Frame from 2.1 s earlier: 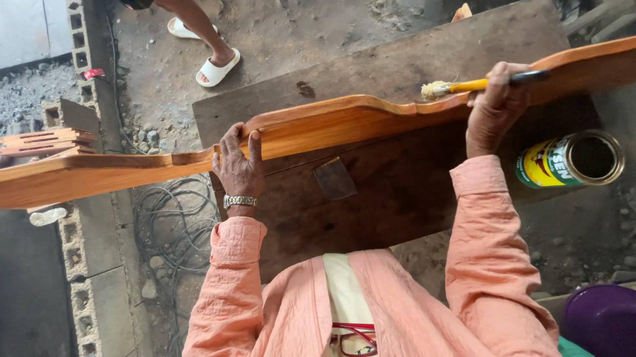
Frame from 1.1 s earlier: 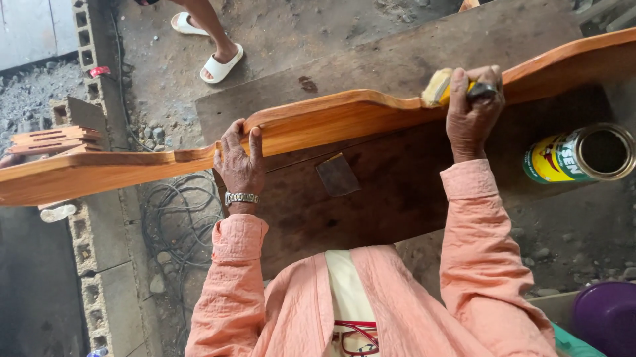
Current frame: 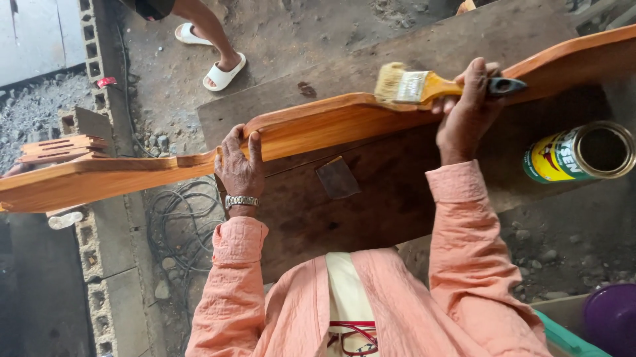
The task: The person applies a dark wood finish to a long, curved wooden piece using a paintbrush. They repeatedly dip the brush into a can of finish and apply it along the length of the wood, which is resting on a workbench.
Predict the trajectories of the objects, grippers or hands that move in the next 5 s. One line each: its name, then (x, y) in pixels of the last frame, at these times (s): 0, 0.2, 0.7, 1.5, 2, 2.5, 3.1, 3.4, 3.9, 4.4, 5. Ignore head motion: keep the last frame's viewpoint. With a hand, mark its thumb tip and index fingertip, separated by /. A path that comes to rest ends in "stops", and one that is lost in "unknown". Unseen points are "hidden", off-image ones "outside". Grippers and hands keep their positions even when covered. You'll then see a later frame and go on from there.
yellow-handled paintbrush: (445, 86) (451, 104) (439, 95) (463, 102) (404, 98) (438, 100) (371, 99) (384, 93) (234, 129) (203, 155) (198, 160)
long curved wooden piece: (323, 121) (323, 119) (321, 121) (319, 123) (316, 126) (313, 127) (308, 130) (301, 131) (285, 133) (288, 130) (282, 131)
left hand: (254, 137)/(243, 127) (254, 135)/(242, 126) (254, 136)/(243, 127) (254, 137)/(242, 128) (254, 138)/(243, 127) (255, 137)/(244, 127) (264, 140)/(243, 128) (262, 146)/(237, 126) (236, 171)/(212, 143) (216, 180)/(199, 154) (205, 183)/(188, 154)
right hand: (479, 64)/(470, 85) (473, 83)/(464, 100) (466, 72)/(456, 86) (485, 78)/(478, 97) (432, 79)/(426, 98) (464, 79)/(455, 99) (384, 79)/(387, 87) (395, 76)/(398, 64) (235, 115)/(244, 122) (204, 145)/(211, 152) (203, 142)/(206, 161)

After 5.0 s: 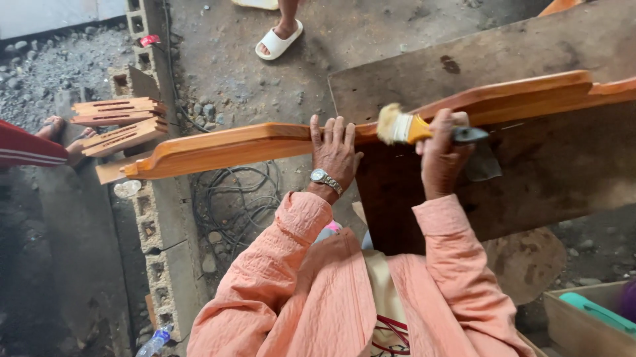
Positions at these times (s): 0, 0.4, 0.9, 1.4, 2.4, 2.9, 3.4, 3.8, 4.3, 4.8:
yellow-handled paintbrush: (427, 130) (409, 130) (381, 120) (345, 118) (383, 127) (252, 95) (346, 110) (222, 132) (125, 140) (278, 116)
long curved wooden piece: (487, 105) (485, 103) (482, 106) (481, 106) (468, 111) (460, 120) (433, 125) (408, 132) (397, 130) (459, 101)
left hand: (363, 156)/(351, 124) (302, 137)/(268, 102) (277, 152)/(242, 116) (276, 152)/(243, 116) (263, 157)/(223, 118) (247, 152)/(199, 114) (199, 156)/(150, 136) (212, 163)/(156, 140) (201, 162)/(155, 146) (224, 162)/(185, 125)
right hand: (449, 111)/(435, 131) (431, 114)/(417, 131) (397, 100)/(392, 118) (373, 90)/(359, 114) (398, 104)/(391, 121) (259, 57)/(264, 86) (340, 83)/(354, 102) (198, 113)/(219, 127) (100, 115)/(121, 127) (292, 84)/(292, 106)

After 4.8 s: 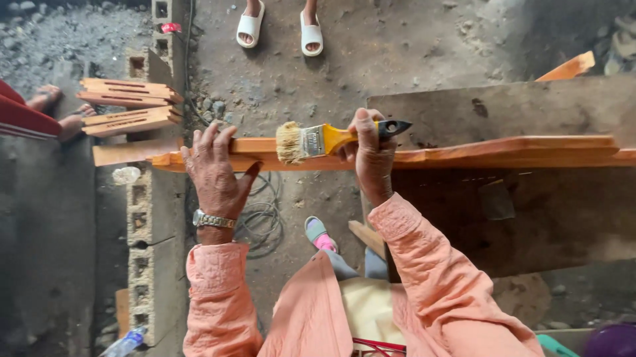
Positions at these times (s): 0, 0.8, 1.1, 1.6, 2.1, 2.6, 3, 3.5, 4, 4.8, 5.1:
yellow-handled paintbrush: (338, 138) (413, 155) (444, 148) (580, 133) (489, 160) outside outside outside outside outside outside
long curved wooden piece: (509, 153) (531, 153) (533, 153) (529, 155) (531, 155) (497, 154) (479, 149) (475, 146) (486, 146) (539, 154) (532, 155)
left hand: (258, 170)/(233, 128) (325, 175)/(319, 129) (336, 174)/(334, 135) (342, 169)/(330, 137) (342, 168)/(332, 136) (335, 167)/(316, 140) (332, 167)/(308, 138) (330, 170)/(318, 134) (342, 174)/(324, 138) (490, 192)/(463, 141) (487, 185)/(473, 142)
right hand: (361, 110)/(353, 130) (427, 134)/(424, 144) (448, 127)/(454, 140) (596, 115)/(590, 130) (496, 139)/(494, 146) outside outside outside outside outside outside

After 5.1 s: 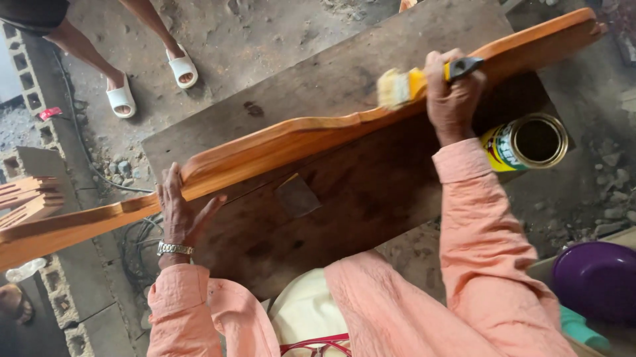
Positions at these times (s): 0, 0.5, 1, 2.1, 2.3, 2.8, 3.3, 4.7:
yellow-handled paintbrush: (425, 80) (423, 80) (424, 73) (417, 71) (419, 71) (428, 56) (441, 37) outside
left hand: (220, 199)/(175, 167) (222, 187)/(188, 169) (222, 186)/(188, 169) (222, 183)/(187, 167) (221, 183)/(187, 167) (223, 185)/(187, 168) (221, 186)/(185, 167) (222, 183)/(184, 163)
right hand: (432, 58)/(432, 75) (425, 55)/(431, 74) (419, 45)/(431, 62) (410, 53)/(428, 70) (411, 53)/(436, 57) (419, 43)/(440, 41) (435, 21)/(462, 26) outside

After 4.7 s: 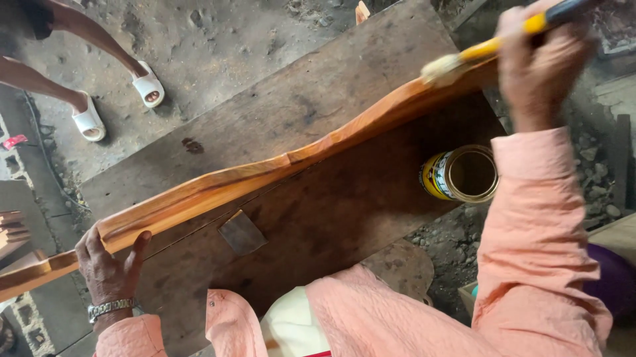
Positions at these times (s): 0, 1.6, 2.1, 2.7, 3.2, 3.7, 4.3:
yellow-handled paintbrush: (502, 44) (461, 65) (515, 44) (557, 29) (618, 38) (589, 24) hidden
left hand: (144, 237)/(98, 223) (145, 233)/(98, 220) (147, 232)/(97, 221) (144, 233)/(94, 225) (144, 235)/(96, 225) (145, 233)/(95, 221) (148, 230)/(131, 225)
right hand: (517, 11)/(525, 27) (463, 37)/(471, 50) unknown

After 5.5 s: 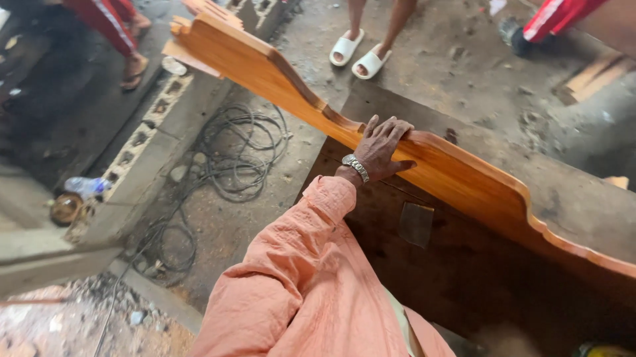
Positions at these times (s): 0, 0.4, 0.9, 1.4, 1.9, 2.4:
long curved wooden piece: (452, 174) (443, 174) (443, 177) (460, 185) (474, 191) (467, 189)
left hand: (415, 168)/(413, 129) (411, 175)/(425, 130) (393, 173)/(407, 133) (408, 164)/(411, 134) (425, 161)/(424, 135) (423, 156)/(422, 134)

